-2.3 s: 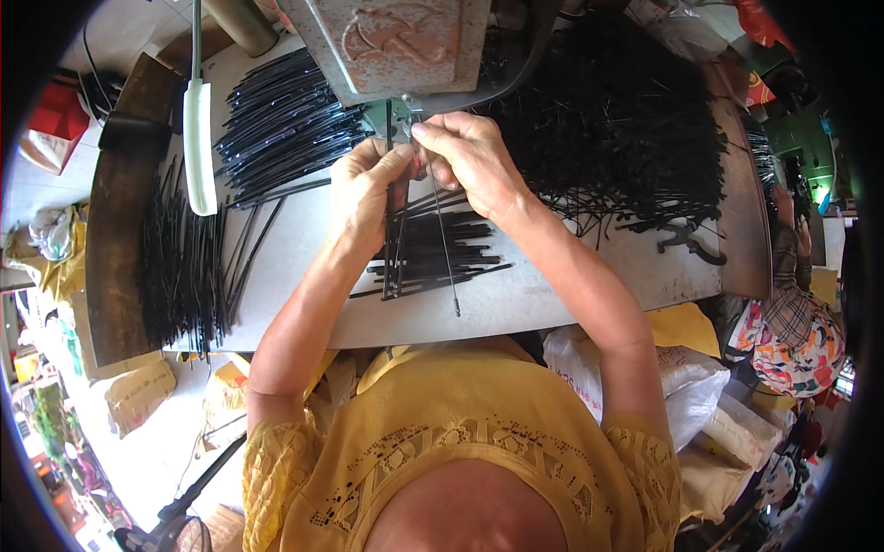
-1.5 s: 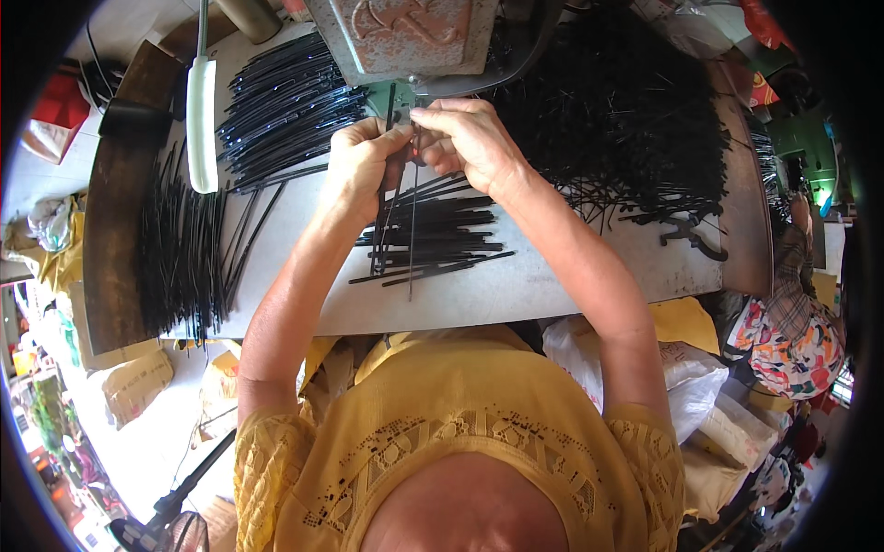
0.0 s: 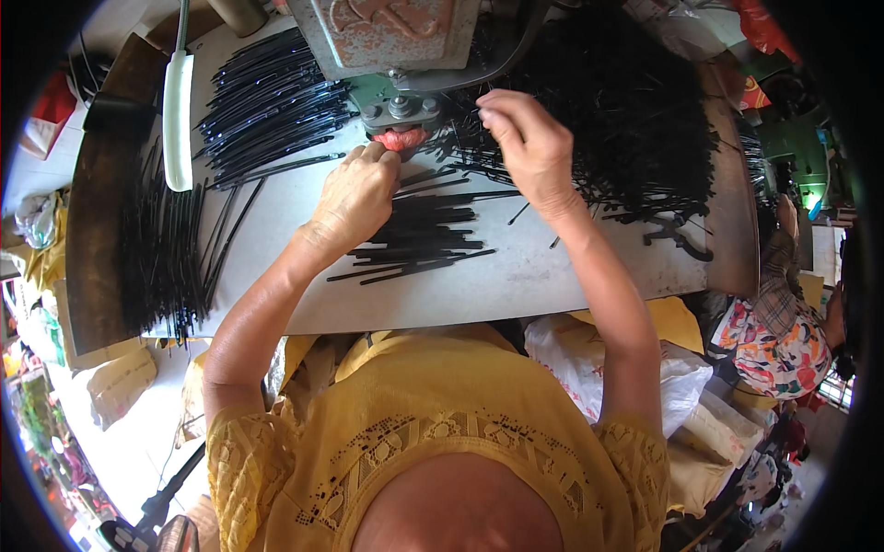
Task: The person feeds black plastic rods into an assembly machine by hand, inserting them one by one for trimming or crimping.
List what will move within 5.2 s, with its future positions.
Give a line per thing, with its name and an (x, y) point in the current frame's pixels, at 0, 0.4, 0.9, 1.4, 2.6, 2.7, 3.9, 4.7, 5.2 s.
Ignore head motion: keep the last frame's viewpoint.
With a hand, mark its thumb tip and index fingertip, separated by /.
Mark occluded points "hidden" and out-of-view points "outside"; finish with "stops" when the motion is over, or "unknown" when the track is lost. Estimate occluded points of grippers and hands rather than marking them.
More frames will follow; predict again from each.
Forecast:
short black channel rod: hidden (379, 125) (373, 112) (369, 106) hidden hidden hidden hidden hidden
left hand: (387, 181)/(390, 174) (370, 142)/(376, 125) (373, 117)/(375, 105) (368, 116)/(373, 102) (336, 161)/(333, 150) (337, 161)/(334, 151) (416, 139)/(412, 151) (415, 150)/(411, 147) (411, 136)/(405, 127)
right hand: (490, 111)/(494, 107) (447, 124)/(437, 126) (416, 110)/(413, 119) (404, 102)/(417, 113) (470, 89)/(464, 93) (473, 87)/(468, 89) (466, 126)/(466, 117) (459, 171)/(465, 167) (454, 156)/(455, 151)

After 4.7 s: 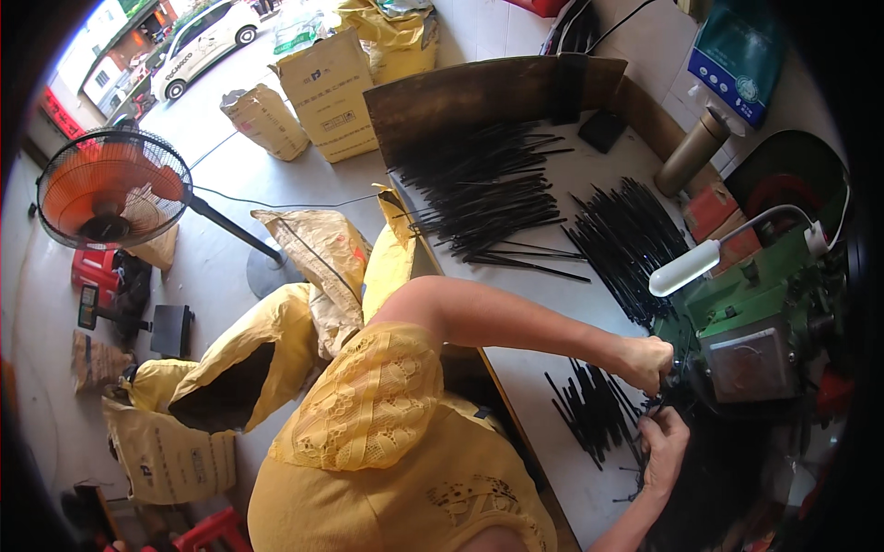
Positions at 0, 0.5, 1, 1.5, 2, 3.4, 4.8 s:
hinged black rib assembly: hidden hidden (609, 339) (613, 335) (616, 338) (618, 359) (645, 337)
left hand: (649, 387)/(645, 381) (654, 378)/(655, 369) (655, 379)/(659, 369) (652, 379)/(647, 368) (653, 380)/(646, 372) (647, 387)/(652, 384) (649, 348)/(665, 341)
right hand: (646, 420)/(649, 422) (650, 410)/(654, 409) (668, 398)/(665, 406) (668, 394)/(668, 399) (669, 393)/(669, 395) (675, 395)/(670, 405) (676, 374)/(660, 383)

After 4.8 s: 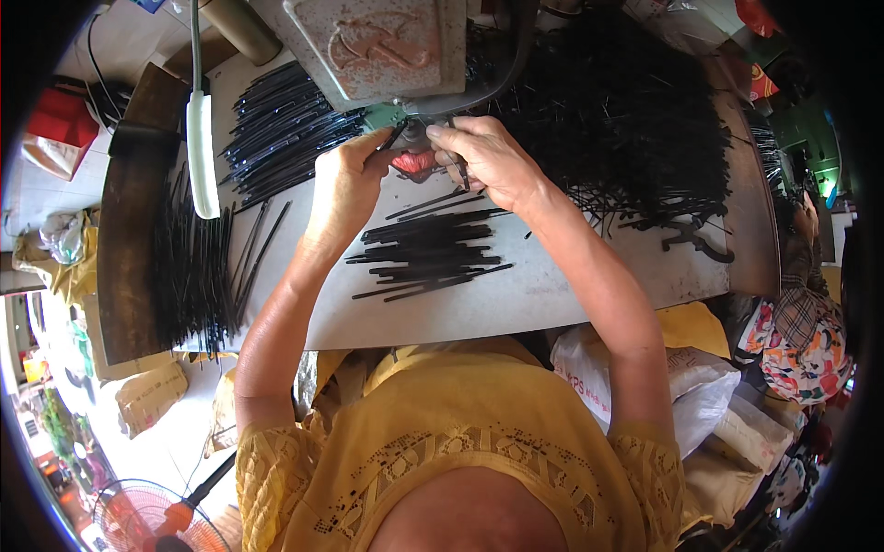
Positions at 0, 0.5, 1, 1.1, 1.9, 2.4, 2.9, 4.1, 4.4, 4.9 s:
hinged black rib assembly: (370, 155) (367, 157) (356, 155) (351, 160) (412, 132) (415, 124) (414, 124) (413, 127) (413, 170) (364, 210)
left hand: (387, 153)/(391, 126) (385, 153)/(388, 127) (376, 156)/(379, 133) (363, 165)/(366, 161) (425, 182)/(426, 182) (374, 120)/(385, 129) (371, 117)/(388, 127) (361, 122)/(370, 129) (364, 138)/(369, 141) (370, 150)/(377, 152)
right hand: (431, 128)/(437, 151) (430, 129)/(437, 152) (429, 130)/(437, 153) (429, 130)/(436, 152) (477, 107)/(461, 111) (477, 107)/(461, 111) (476, 106)/(461, 111) (540, 152)/(531, 154) (619, 150)/(615, 142) (622, 146)/(616, 132)

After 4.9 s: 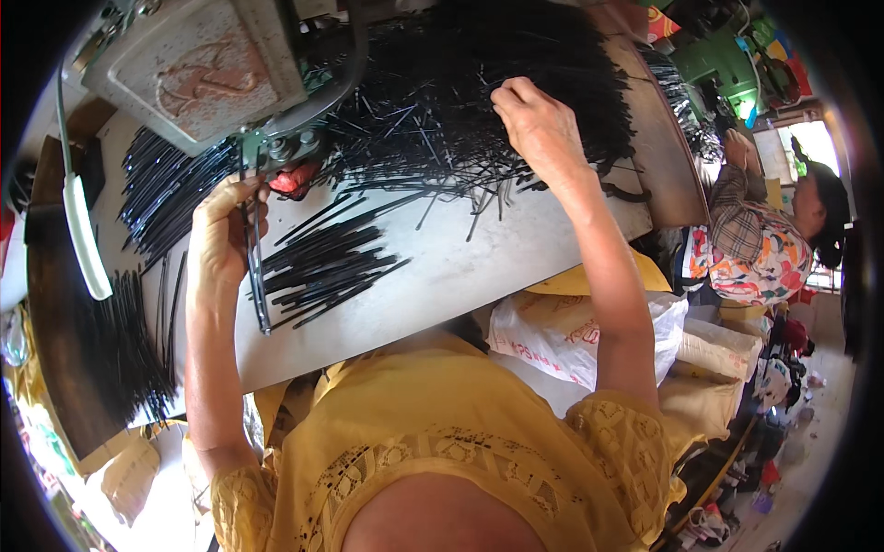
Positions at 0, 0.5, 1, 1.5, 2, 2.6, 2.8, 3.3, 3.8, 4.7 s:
hinged black rib assembly: (254, 241) (261, 251) (262, 253) (261, 250) (263, 251) (266, 247) (267, 249) (269, 243) (278, 238) (261, 235)
long thin black wire rod: hidden hidden (370, 230) (365, 226) (387, 213) (385, 212) (384, 216) (344, 243) (329, 245) hidden
left hand: (247, 179)/(255, 179) (265, 191)/(266, 183) (271, 193)/(269, 172) (270, 190)/(269, 166) (273, 190)/(272, 165) (276, 186)/(274, 158) (276, 185)/(275, 169) (276, 179)/(278, 190) (282, 175)/(285, 184) (270, 174)/(259, 178)
right hand: (506, 111)/(498, 99) (462, 87)/(446, 77) (312, 159)/(305, 149) (297, 149)/(299, 158) (296, 145)/(297, 161) (293, 145)/(299, 164) (294, 146)/(296, 162) (291, 149)/(293, 168) (286, 150)/(289, 170) (367, 117)/(365, 126)

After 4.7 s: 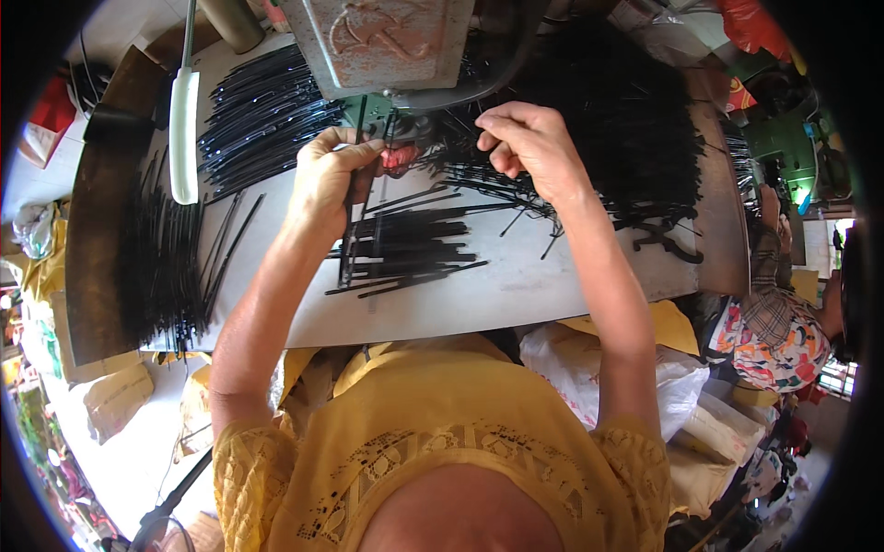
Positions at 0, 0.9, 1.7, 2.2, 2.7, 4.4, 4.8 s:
short black channel rod: hidden hidden (404, 185) (372, 151) (373, 135) (455, 149) hidden
short thin black link wire: hidden hidden (490, 129) (459, 112) (452, 112) hidden hidden
left hand: (379, 143)/(366, 143) (394, 195)/(395, 187) (390, 198)/(390, 188) (365, 165)/(369, 152) (368, 149)/(372, 131) (411, 160)/(409, 142) (204, 257)/(165, 242)
right hand: (484, 119)/(478, 126) (482, 151)/(479, 146) (495, 121)/(493, 121) (452, 113)/(446, 115) (448, 111)/(444, 111) (448, 118)/(441, 116) (470, 137)/(470, 136)

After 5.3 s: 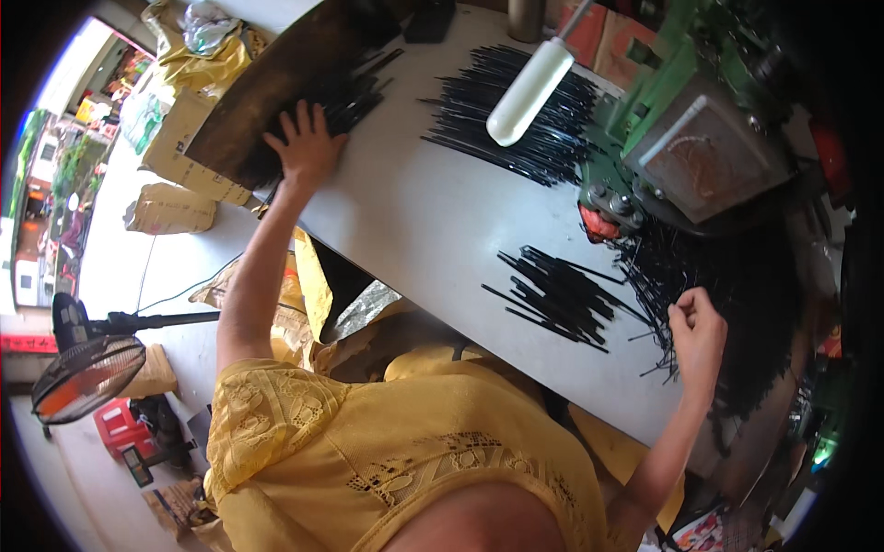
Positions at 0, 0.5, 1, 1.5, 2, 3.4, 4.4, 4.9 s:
hinged black rib assembly: hidden hidden hidden hidden (544, 187) (577, 192) (540, 197) (580, 237)
left hand: (345, 135)/(319, 103) (490, 102)/(461, 90) (526, 171)/(524, 158) (552, 194)/(550, 187) (588, 210)/(592, 197) (587, 204)/(601, 188) (574, 206)/(591, 199) (591, 242)/(586, 252)
right hand: (676, 309)/(682, 310) (656, 311)/(661, 305) (663, 288)/(666, 287) (670, 264)/(675, 276) (650, 222)/(648, 248) (631, 215)/(623, 231) (633, 214)/(629, 228) (632, 211)/(623, 222)

